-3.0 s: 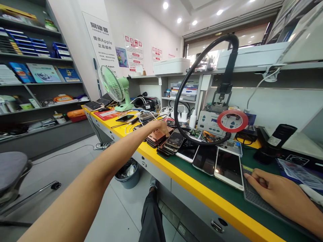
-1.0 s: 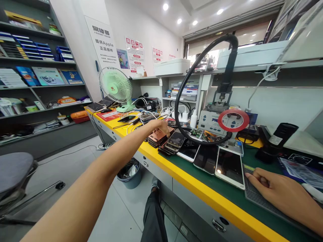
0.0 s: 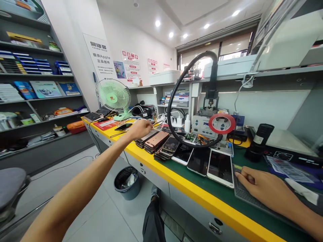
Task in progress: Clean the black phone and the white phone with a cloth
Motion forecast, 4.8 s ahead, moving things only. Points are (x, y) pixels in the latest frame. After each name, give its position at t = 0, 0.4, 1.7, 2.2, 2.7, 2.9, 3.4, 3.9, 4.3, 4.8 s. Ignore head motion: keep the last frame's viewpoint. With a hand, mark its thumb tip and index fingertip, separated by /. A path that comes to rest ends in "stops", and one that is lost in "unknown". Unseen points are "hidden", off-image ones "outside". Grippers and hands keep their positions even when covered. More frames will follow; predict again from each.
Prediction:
left hand: (150, 135)/(153, 133) (148, 153)/(150, 142) (140, 145)/(139, 140) (133, 143)/(135, 136) (136, 144)/(139, 136) (154, 147)/(157, 141) (175, 157)/(178, 148) (170, 153)/(175, 148) (169, 155)/(174, 149) (168, 157)/(173, 152)

